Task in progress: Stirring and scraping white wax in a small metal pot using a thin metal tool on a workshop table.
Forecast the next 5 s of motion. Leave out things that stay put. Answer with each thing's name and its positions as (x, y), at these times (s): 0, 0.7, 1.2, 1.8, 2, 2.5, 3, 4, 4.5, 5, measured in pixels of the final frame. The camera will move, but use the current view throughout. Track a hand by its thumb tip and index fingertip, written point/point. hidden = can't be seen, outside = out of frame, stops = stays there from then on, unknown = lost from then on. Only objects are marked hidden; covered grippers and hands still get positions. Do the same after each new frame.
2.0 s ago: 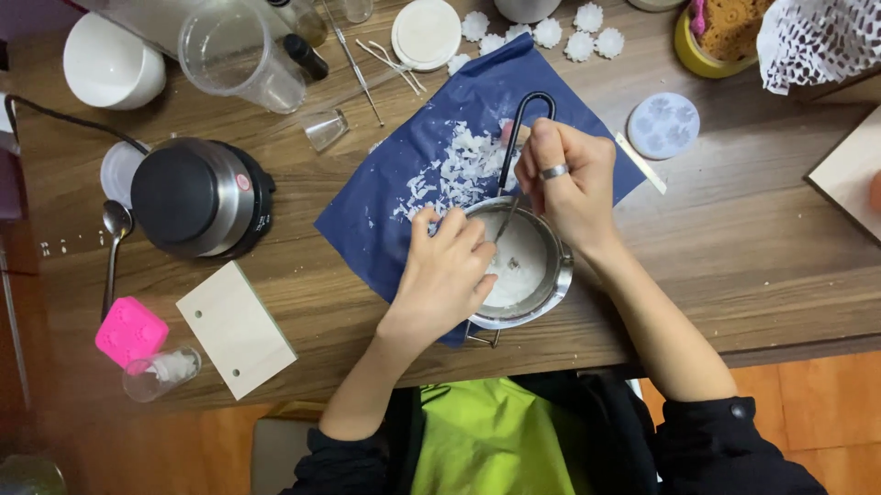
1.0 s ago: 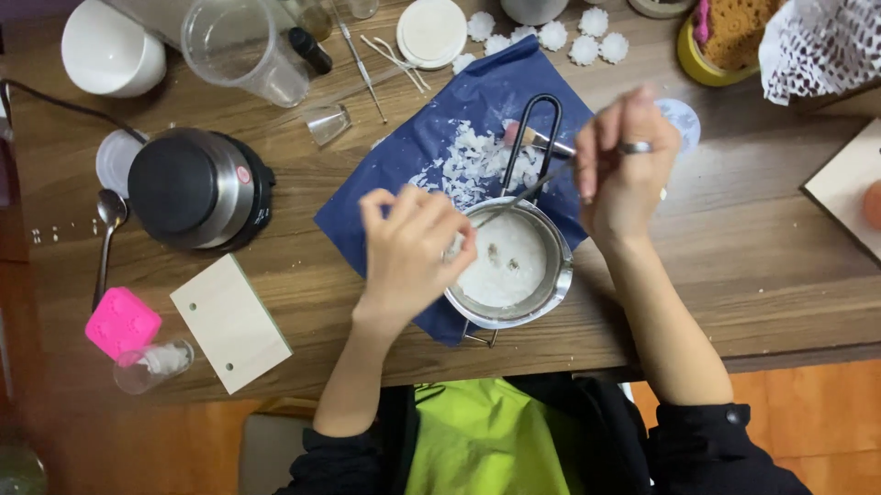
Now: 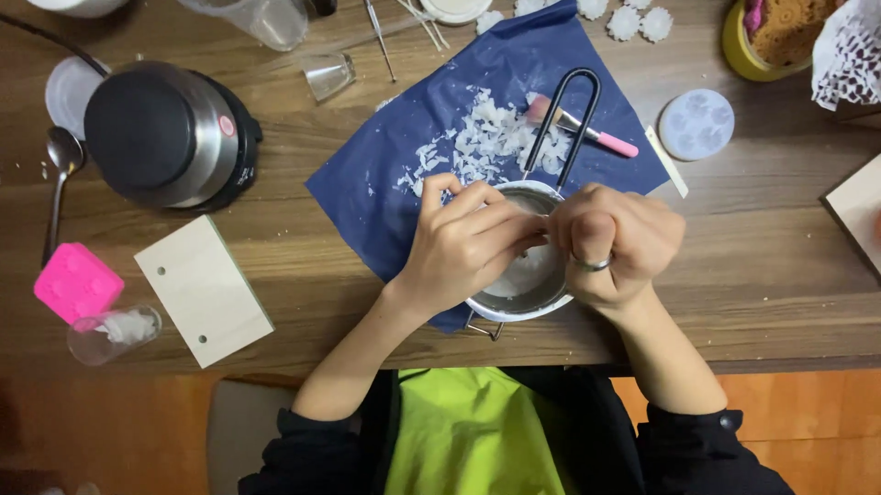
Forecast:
thin metal scraping tool: (548, 231) hidden hidden hidden (533, 214) (575, 194) (567, 218) (550, 211) (542, 208) (568, 197)
left hand: (546, 228)/(545, 225) (521, 233)/(518, 243) (494, 220)/(488, 246) (502, 212)/(498, 237) (514, 203)/(515, 221) (537, 208)/(532, 199) (545, 241)/(539, 218) (497, 225)/(482, 248) (519, 208)/(515, 222) (513, 194)/(516, 191)
right hand: (592, 210)/(570, 254) (542, 267)/(539, 281) (513, 246)/(521, 277) (556, 194)/(546, 245) (581, 165)/(561, 222) (679, 112)/(620, 174) (606, 170)/(614, 239) (513, 243)/(540, 279) (595, 157)/(581, 215) (655, 94)/(625, 159)

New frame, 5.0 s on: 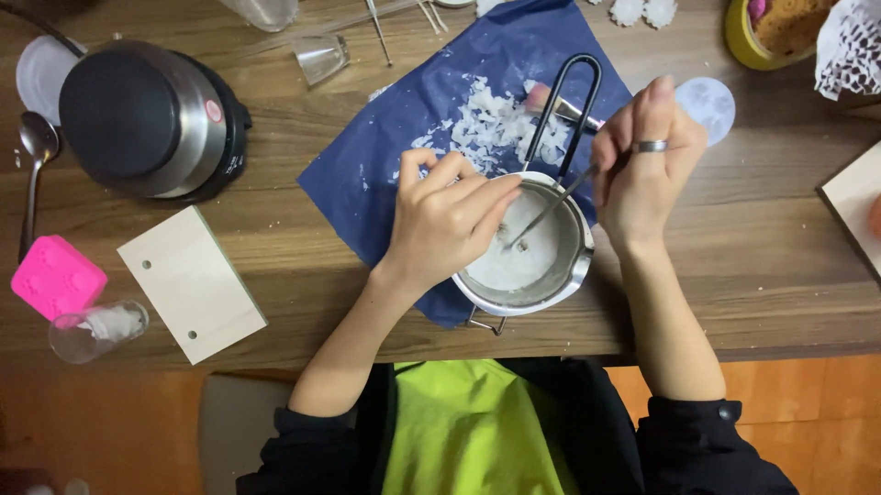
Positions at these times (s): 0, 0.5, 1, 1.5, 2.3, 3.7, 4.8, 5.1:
thin metal scraping tool: (571, 190) (594, 152) (625, 221) (528, 253) (545, 235) (544, 218) (604, 210) (649, 224)
left hand: (516, 186)/(519, 183) (515, 184)/(522, 167) (438, 144)/(460, 136) (527, 243)/(535, 221) (525, 209)/(542, 225) (521, 206)/(518, 216) (498, 191)/(501, 177) (434, 149)/(442, 145)
right hand: (665, 83)/(630, 150) (787, 104)/(704, 127) (752, 228)/(751, 236) (590, 293)/(577, 307) (613, 241)/(581, 269) (600, 194)/(575, 242) (706, 226)/(813, 253) (826, 219)/(789, 218)

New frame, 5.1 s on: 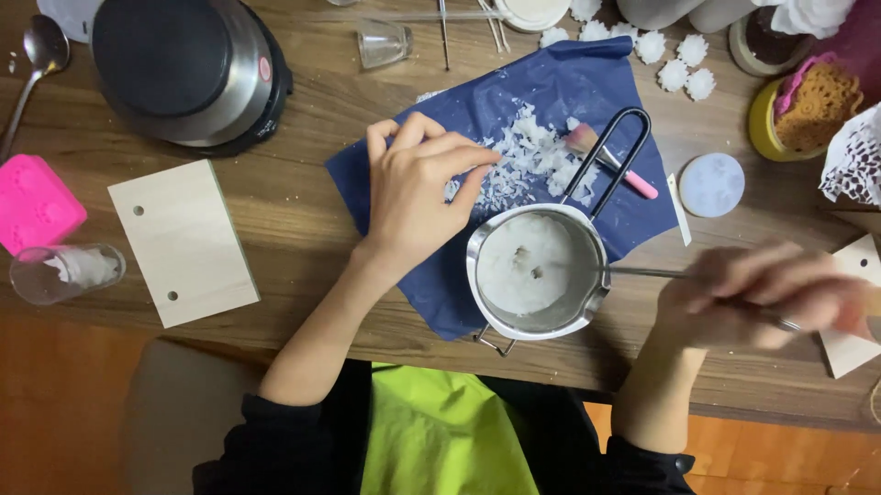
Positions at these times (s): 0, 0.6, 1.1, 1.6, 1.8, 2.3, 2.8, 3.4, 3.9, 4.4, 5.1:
thin metal scraping tool: (668, 275) (581, 274) (566, 288) (573, 290) (572, 281) (605, 260) (600, 241) (599, 237) (640, 206) (639, 250) (598, 257)
left hand: (489, 161)/(498, 159) (557, 262)/(577, 248) (545, 248)/(554, 272) (557, 265)/(566, 276) (557, 259)/(560, 268) (557, 238)/(546, 258) (541, 230)/(540, 251) (566, 235)/(573, 227) (552, 212)/(561, 209) (464, 176)/(478, 194) (564, 247)/(550, 257)
right hand: (830, 303)/(800, 296) (656, 315)/(608, 316) (603, 352)/(583, 334) (621, 367)/(589, 340) (627, 345)/(589, 328) (633, 284)/(598, 292) (612, 231)/(589, 272) (735, 153)/(666, 203) (828, 204)/(745, 217) (766, 249)/(702, 279) (605, 237)/(596, 291)

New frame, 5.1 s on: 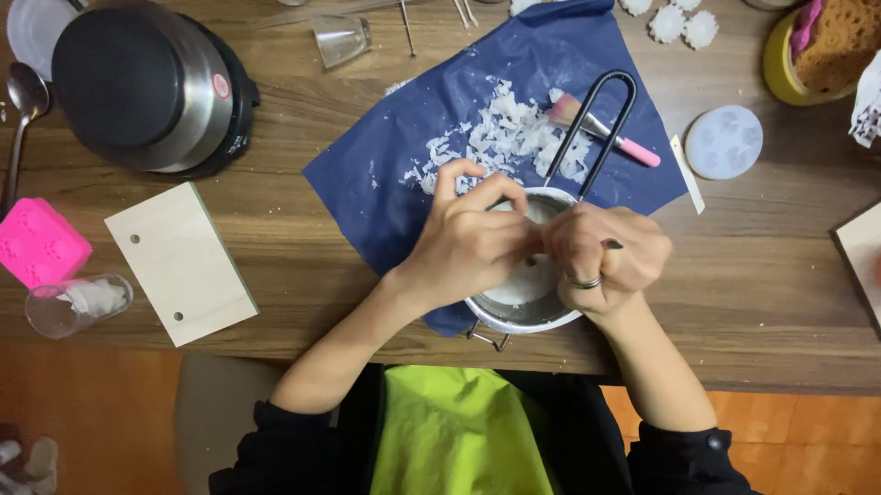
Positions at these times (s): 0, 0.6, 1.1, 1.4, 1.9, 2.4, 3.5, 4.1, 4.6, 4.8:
thin metal scraping tool: (571, 245) (586, 254) (589, 265) (581, 264) (569, 253) (578, 253) (553, 283) (532, 287) (552, 269) (560, 262)
left hand: (544, 233)/(531, 245) (548, 224)/(554, 226) (559, 253)/(567, 249) (554, 245)/(556, 252) (532, 232)/(530, 246) (534, 217)/(543, 212) (543, 251)/(532, 254) (536, 249)/(526, 250) (550, 236)/(526, 242) (542, 228)/(524, 243)
right hand: (573, 223)/(576, 279) (648, 271)/(613, 297) (633, 288)/(593, 297) (617, 287)/(584, 294) (587, 245)/(574, 288) (646, 274)/(602, 294) (539, 297)/(564, 319) (504, 322)/(528, 311) (523, 280)/(560, 291) (550, 251)/(570, 293)

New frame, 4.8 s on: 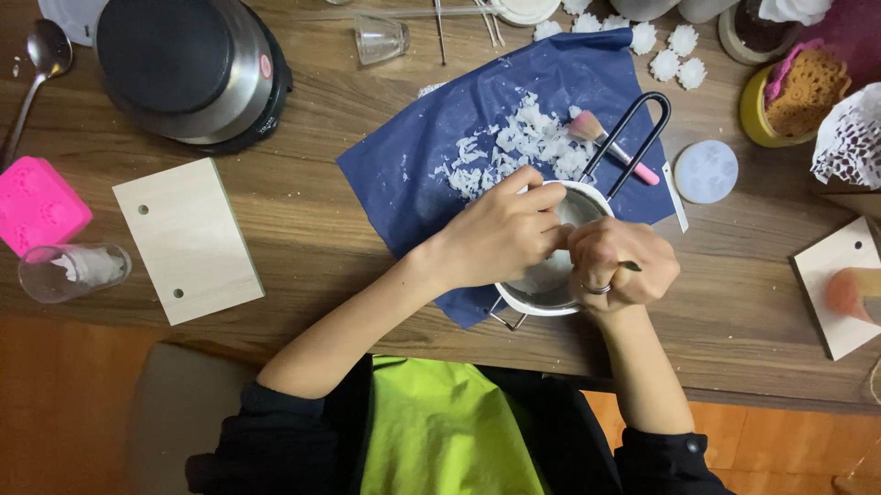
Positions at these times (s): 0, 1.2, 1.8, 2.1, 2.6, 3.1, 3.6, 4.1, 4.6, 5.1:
thin metal scraping tool: (589, 252) (632, 208) (686, 198) (656, 232) (596, 254) (593, 246) (593, 233) (593, 218) (600, 196) (587, 200)
small metal pot with black handle: (552, 247) (580, 258) (575, 252) (575, 252) (565, 250) (553, 248) (551, 248) (556, 250) (566, 247) (566, 243)
left hand: (565, 226)/(545, 240) (569, 220)/(577, 217) (557, 183)/(578, 170) (528, 181)/(538, 175) (603, 256)/(617, 229) (563, 230)/(558, 247) (537, 212)/(516, 237) (570, 224)/(562, 216) (573, 227)/(573, 238) (570, 278)/(544, 284)
right hand: (586, 238)/(591, 283) (726, 143)/(662, 191) (839, 187)/(750, 203) (763, 222)/(667, 243) (693, 334)/(604, 299) (685, 303)/(601, 285) (610, 244)/(570, 263) (671, 208)/(612, 211) (695, 149)/(653, 177) (707, 129)/(660, 171)

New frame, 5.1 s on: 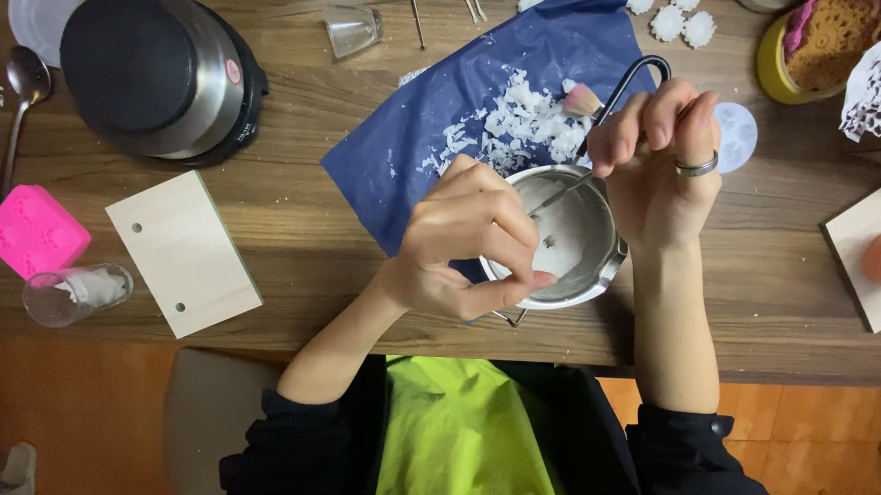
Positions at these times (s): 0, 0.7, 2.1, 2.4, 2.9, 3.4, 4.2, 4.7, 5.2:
left hand: (555, 274)/(528, 282) (526, 214)/(512, 237) (580, 220)/(568, 227) (567, 209)/(551, 222) (564, 201)/(545, 225) (556, 196)/(539, 221) (549, 195)/(532, 222) (547, 189)/(539, 208) (528, 186)/(527, 199)
right hand: (707, 94)/(657, 145) (713, 124)/(656, 178) (685, 256)/(625, 282) (656, 227)/(609, 261) (647, 221)/(605, 254) (637, 217)/(602, 252) (618, 189)/(598, 231) (603, 141)/(583, 192) (590, 76)/(578, 152)

